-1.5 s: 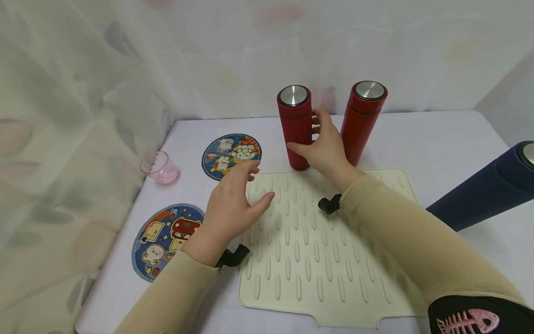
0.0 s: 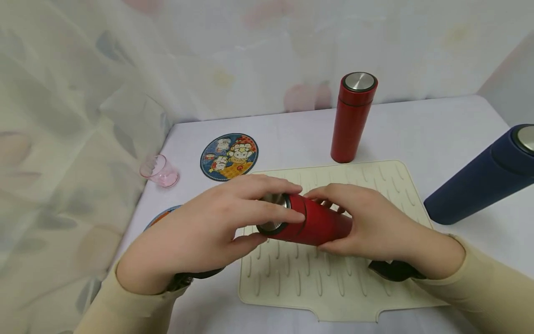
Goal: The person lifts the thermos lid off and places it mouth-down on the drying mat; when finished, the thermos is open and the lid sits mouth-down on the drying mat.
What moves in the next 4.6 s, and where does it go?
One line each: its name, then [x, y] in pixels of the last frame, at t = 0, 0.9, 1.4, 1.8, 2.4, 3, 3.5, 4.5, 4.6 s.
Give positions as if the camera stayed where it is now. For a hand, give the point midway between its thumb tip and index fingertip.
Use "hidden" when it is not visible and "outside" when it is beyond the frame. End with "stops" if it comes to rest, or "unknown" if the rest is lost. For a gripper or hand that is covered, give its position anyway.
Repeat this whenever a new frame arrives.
matte red thermos body: hidden [323, 226] [321, 230] [322, 229] [321, 230] [320, 231] [320, 227] [327, 210] [333, 201]
matte red lid with steel top: hidden [281, 214] [277, 217] [279, 220] [275, 220] [273, 222] [274, 218] [261, 205] [261, 205]

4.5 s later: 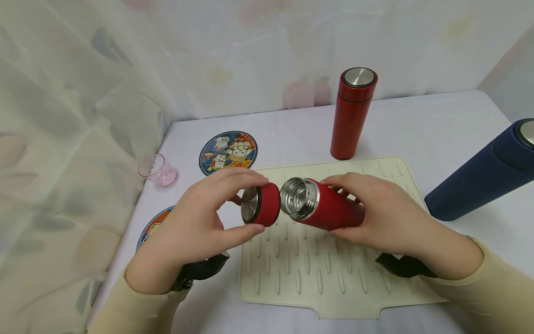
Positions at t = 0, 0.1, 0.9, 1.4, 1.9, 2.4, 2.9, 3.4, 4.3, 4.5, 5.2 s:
matte red thermos body: [327, 208] [333, 199] [300, 130] [295, 127] stops
matte red lid with steel top: [260, 204] [260, 204] [260, 201] [267, 199] [271, 199] stops
glossy red thermos body: [350, 126] [350, 126] [350, 126] [350, 126] [350, 126] [350, 126] [350, 126] [350, 126] [363, 121] [356, 157] [337, 227]
glossy red lid with steel top: [358, 83] [358, 83] [358, 83] [358, 83] [358, 83] [358, 83] [358, 83] [358, 83] [389, 69] [374, 102] [295, 212]
left hand: [259, 208] [258, 209] [265, 204] [271, 202] [275, 202] [276, 202] [279, 215] [289, 254] [290, 255] [292, 247] [269, 222]
right hand: [322, 210] [326, 201] [303, 125] [297, 120] [289, 122] [292, 122] [332, 144] [352, 119] [357, 121] [351, 156] [328, 234]

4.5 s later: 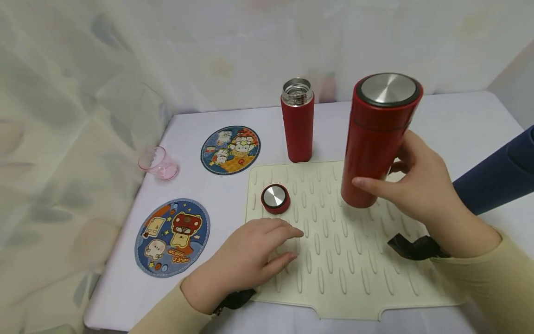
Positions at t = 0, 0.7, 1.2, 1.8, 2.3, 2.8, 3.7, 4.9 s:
glossy red thermos body: [370, 158] [346, 231] [337, 244] [334, 248] [336, 245] [336, 249] [335, 238] [350, 199]
glossy red lid with steel top: [386, 100] [300, 212] [285, 239] [282, 245] [283, 237] [279, 241] [284, 239] [284, 227]
left hand: [294, 248] [272, 222] [280, 249] [283, 242] [272, 250] [278, 233] [287, 238] [284, 229]
right hand: [359, 156] [333, 236] [329, 251] [327, 253] [326, 253] [327, 255] [326, 241] [352, 202]

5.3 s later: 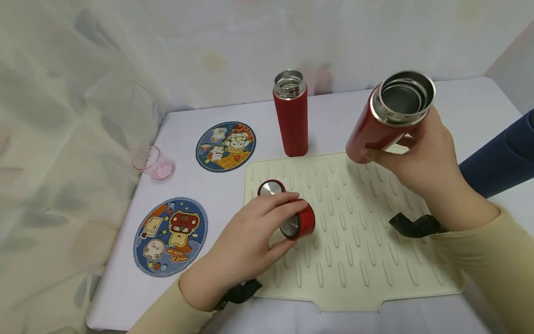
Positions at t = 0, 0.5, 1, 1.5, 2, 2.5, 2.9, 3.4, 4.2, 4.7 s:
glossy red thermos body: [385, 121] [373, 103] [366, 110] [360, 111] stops
glossy red lid with steel top: [298, 219] [328, 215] [333, 219] [332, 217] [328, 220] stops
navy blue thermos body: [487, 169] [487, 169] [487, 169] [487, 169] [487, 169] [487, 169] [487, 169] [487, 169] [476, 184] hidden
navy blue lid with steel top: [522, 135] [522, 135] [522, 135] [522, 135] [522, 135] [522, 135] [522, 135] [522, 135] [533, 142] hidden
left hand: [296, 225] [326, 220] [334, 224] [329, 220] [302, 225] [282, 234] [274, 246] [267, 258] [264, 271] [275, 264]
right hand: [371, 127] [365, 102] [357, 111] [352, 111] [353, 106] [369, 128] [418, 174] unknown

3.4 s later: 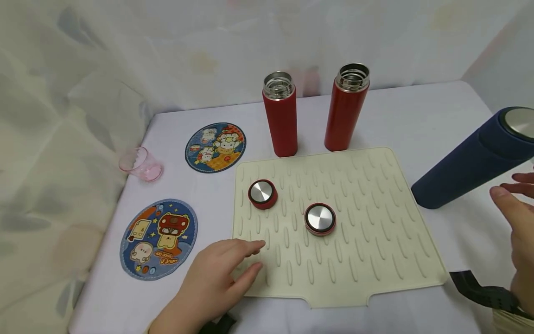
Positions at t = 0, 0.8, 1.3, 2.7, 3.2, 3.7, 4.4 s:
navy blue thermos body: [457, 173] [455, 177] hidden [349, 241] [346, 235] [341, 238] [340, 239]
navy blue lid with steel top: [511, 131] [504, 139] hidden [297, 245] [299, 236] [289, 240] [288, 243]
left hand: [258, 257] [255, 270] [266, 262] [297, 250] [298, 249] [296, 247] [292, 247]

